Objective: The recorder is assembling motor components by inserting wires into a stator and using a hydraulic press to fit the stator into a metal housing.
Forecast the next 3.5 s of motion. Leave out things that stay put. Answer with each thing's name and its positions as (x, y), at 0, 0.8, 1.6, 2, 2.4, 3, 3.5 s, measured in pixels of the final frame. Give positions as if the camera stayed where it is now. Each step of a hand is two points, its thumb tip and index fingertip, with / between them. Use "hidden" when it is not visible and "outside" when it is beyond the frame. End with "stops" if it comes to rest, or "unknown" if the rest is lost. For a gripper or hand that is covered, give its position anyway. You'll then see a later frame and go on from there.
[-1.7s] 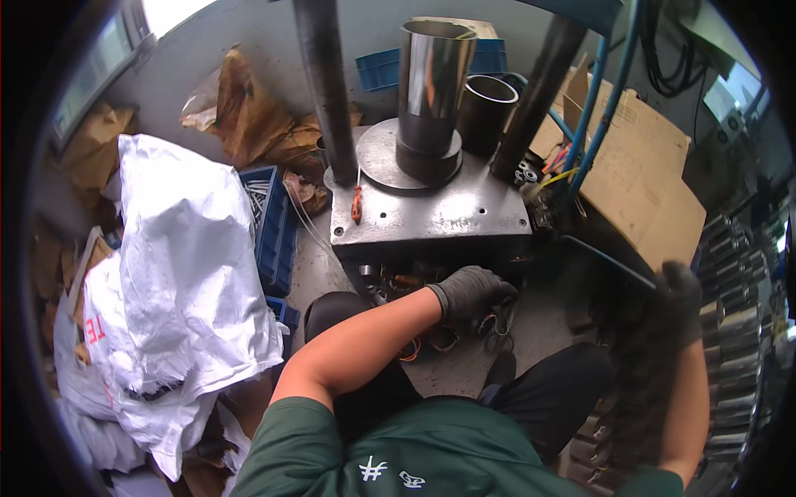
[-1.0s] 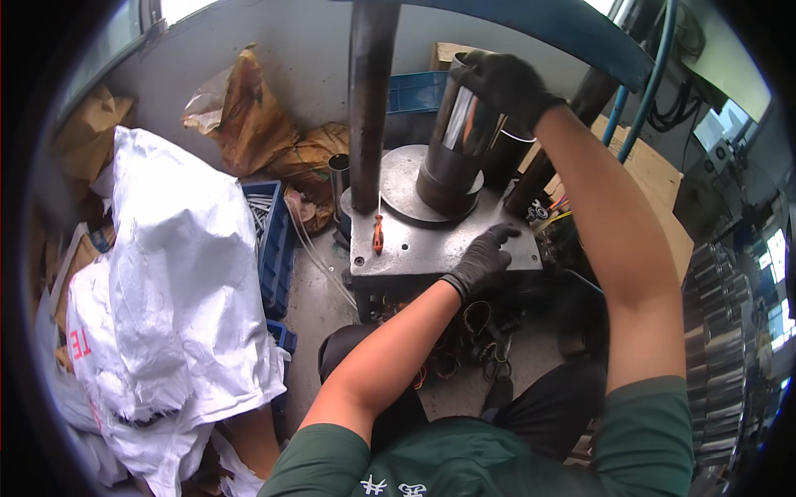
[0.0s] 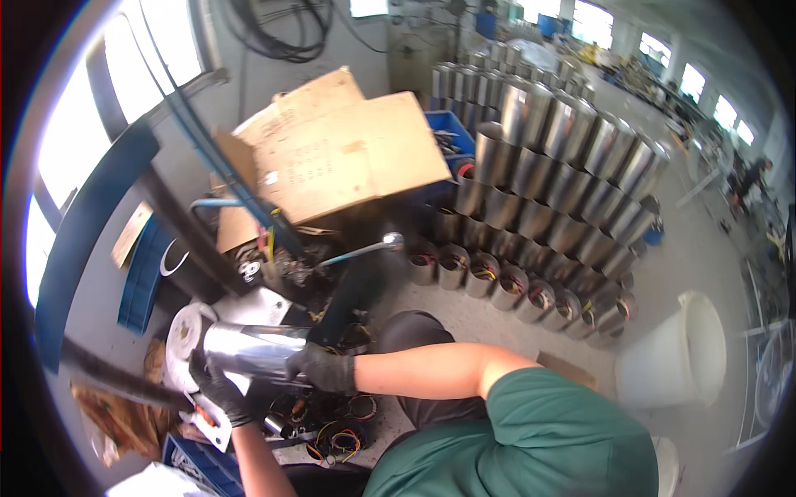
shiny steel motor housing: (255, 350) (233, 343) (385, 259) (491, 337) (494, 360) (496, 361) (561, 315)
left hand: (204, 359)/(191, 351) (191, 316)/(190, 326) (186, 322)/(191, 329) (195, 312)/(194, 322) (192, 313)/(191, 325) (194, 310)/(193, 320) (188, 311)/(189, 320)
right hand: (287, 379)/(285, 378) (255, 354)/(261, 359) (378, 282)/(365, 281) (471, 351)/(470, 351) (477, 374)/(485, 366) (494, 369)/(490, 374) (557, 324)/(555, 326)

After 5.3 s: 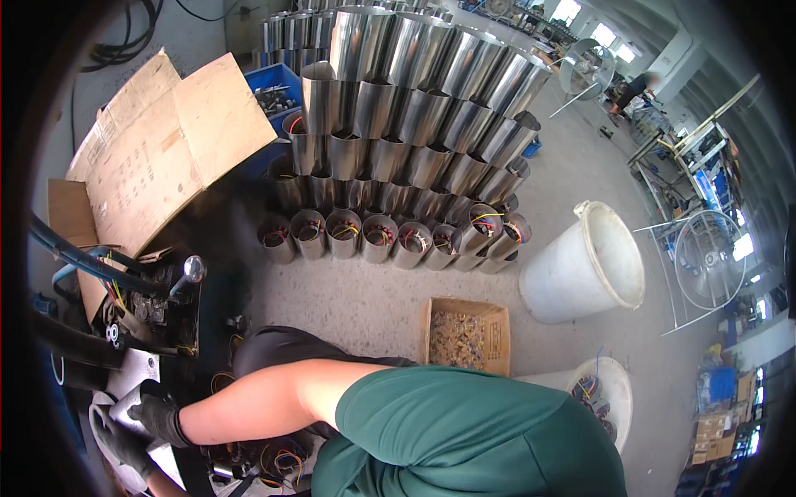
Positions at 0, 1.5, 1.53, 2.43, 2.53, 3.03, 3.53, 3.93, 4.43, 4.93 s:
dark steel press cylinder: (137, 408) (85, 415) (83, 413) (85, 410) (88, 418) (106, 428) (84, 426) stops
left hand: (108, 399)/(102, 397) (121, 407)/(107, 400) (119, 406)/(105, 399) (117, 432)/(110, 437) (119, 432)/(112, 436) (115, 447)/(113, 444) (209, 398)/(203, 393) (193, 386)/(192, 378) (211, 382)/(205, 373) (192, 372)/(194, 358)
right hand: (138, 396)/(146, 397) (99, 438)/(95, 429) (96, 434)/(93, 427) unknown

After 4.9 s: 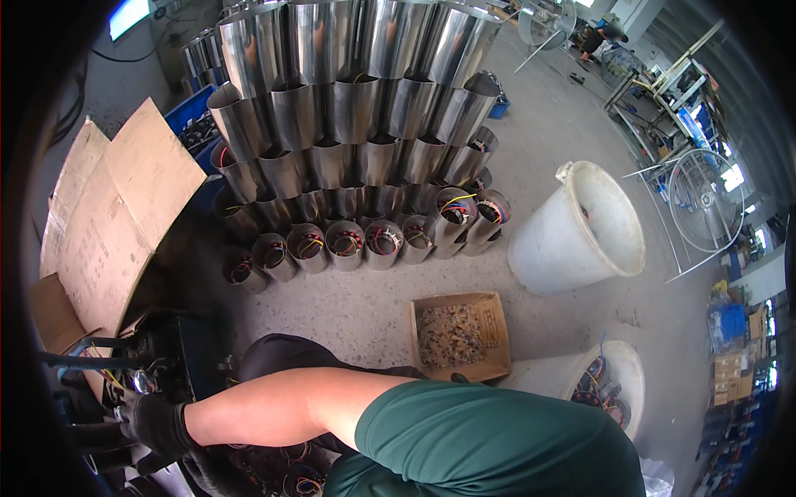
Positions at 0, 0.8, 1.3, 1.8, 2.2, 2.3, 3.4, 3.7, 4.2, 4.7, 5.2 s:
stator with colored wires: hidden hidden hidden (246, 485) outside outside outside (203, 496) (208, 483) (200, 474) (185, 475)
left hand: (190, 445)/(188, 429) (321, 483)/(309, 465) (301, 460)/(304, 448) (203, 486)/(205, 472) outside (193, 492)/(181, 487) outside outside (200, 492)/(187, 492) (194, 495)/(186, 491) outside/(179, 493)
right hand: (146, 466)/(132, 427) (190, 489)/(155, 446) outside/(208, 486) (214, 489)/(208, 470) outside (176, 488)/outside (170, 484)/(181, 492) (180, 484)/(186, 486) (180, 470)/(193, 473) (168, 455)/(180, 470) (163, 446)/(172, 466)

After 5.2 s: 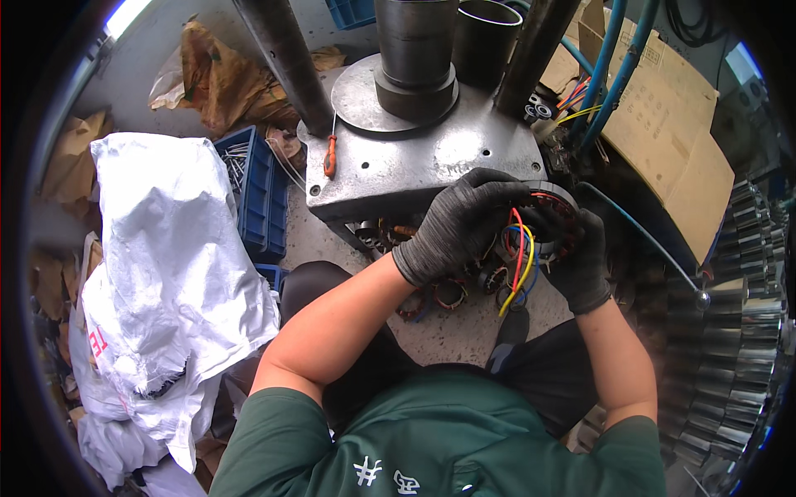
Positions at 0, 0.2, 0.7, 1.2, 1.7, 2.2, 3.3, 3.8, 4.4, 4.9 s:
stator with colored wires: (542, 219) (540, 220) (538, 200) (473, 159) (324, 105) (361, 110) (432, 146) stops
orange-handled screwdriver: (331, 152) (331, 152) (331, 152) (331, 152) (384, 173) (447, 202) (493, 200) (476, 196) (490, 183) (470, 199)
left hand: (502, 218)/(520, 192) (500, 214)/(509, 188) (508, 238)/(517, 191) (476, 207)/(447, 163) (273, 133)/(300, 95) (280, 115)/(359, 102) (416, 147)/(415, 132) (418, 142)/(413, 128) stops
right hand: (583, 210)/(539, 193) (581, 216)/(540, 199) (589, 183)/(535, 165) (533, 150)/(470, 151) (348, 199)/(320, 168) (438, 205)/(429, 188) (484, 209)/(487, 191) (468, 204)/(467, 185) (482, 191)/(475, 183) (463, 206)/(463, 185)

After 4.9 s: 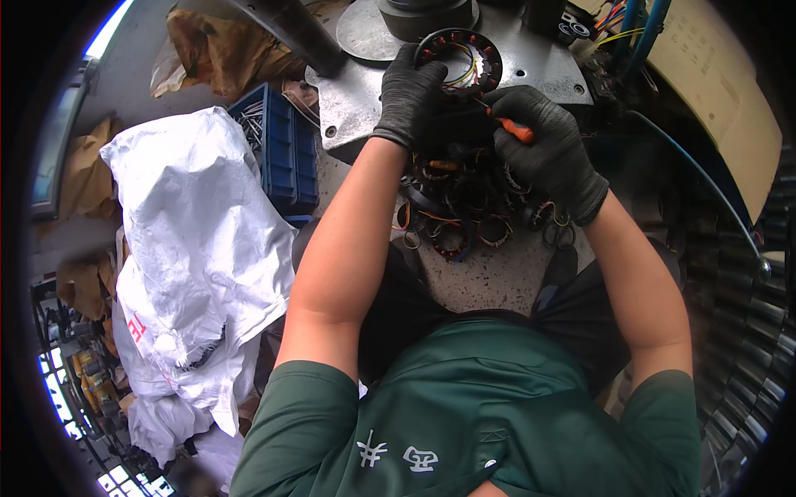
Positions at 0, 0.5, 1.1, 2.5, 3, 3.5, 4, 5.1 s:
stator with colored wires: (458, 65) (458, 66) (461, 65) (486, 114) (489, 113) (489, 108) (483, 109) (476, 103)
orange-handled screwdriver: (507, 124) (524, 107) (508, 123) (568, 183) (544, 181) (527, 186) (556, 192) (562, 186)
left hand: (441, 67)/(434, 49) (441, 67)/(432, 49) (444, 65)/(436, 48) (474, 110)/(465, 93) (478, 109)/(474, 90) (486, 110)/(476, 94) (477, 109)/(468, 93) (462, 106)/(471, 92)
right hand: (499, 132)/(497, 107) (514, 108)/(510, 99) (502, 128)/(502, 106) (560, 189)/(566, 170) (537, 186)/(537, 164) (517, 182)/(515, 161) (544, 194)/(548, 173) (544, 190)/(545, 173)

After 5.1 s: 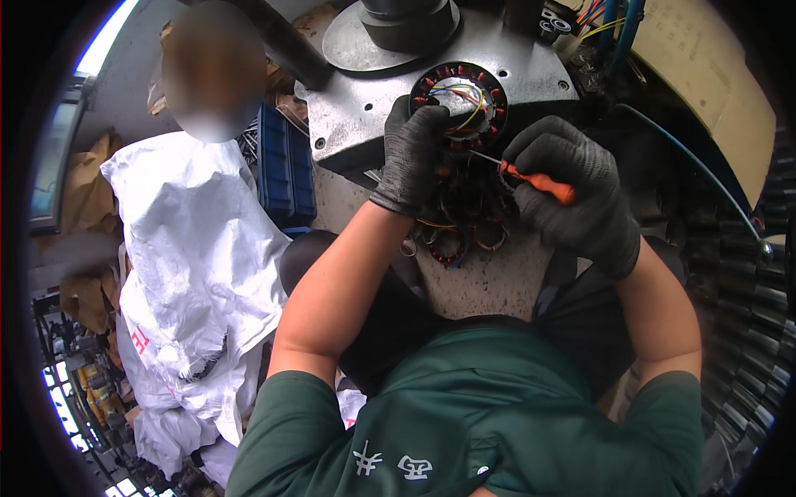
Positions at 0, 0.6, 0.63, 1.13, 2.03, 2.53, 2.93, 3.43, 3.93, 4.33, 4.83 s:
stator with colored wires: (459, 107) (470, 106) (470, 106) (491, 119) (457, 97) (434, 72) (443, 74) (457, 75) (455, 78) (471, 92) (418, 67)
orange-handled screwdriver: (532, 179) (543, 177) (540, 175) (548, 162) (565, 135) (530, 128) (518, 131) (509, 150) (507, 163) (510, 168) (589, 130)
left hand: (445, 111)/(454, 96) (462, 117)/(449, 93) (462, 119)/(448, 93) (472, 130)/(459, 98) (445, 100)/(443, 79) (418, 71)/(419, 57) (427, 70)/(413, 47) (455, 79)/(429, 42) (458, 107)/(429, 47) (474, 110)/(445, 49) (407, 79)/(419, 54)
right hand: (527, 189)/(526, 171) (534, 181)/(536, 165) (532, 181)/(533, 164) (532, 172)/(534, 152) (553, 149)/(553, 127) (523, 142)/(520, 120) (510, 140)/(507, 120) (494, 153)/(490, 131) (494, 163)/(489, 143) (501, 169)/(497, 152) (595, 145)/(586, 123)

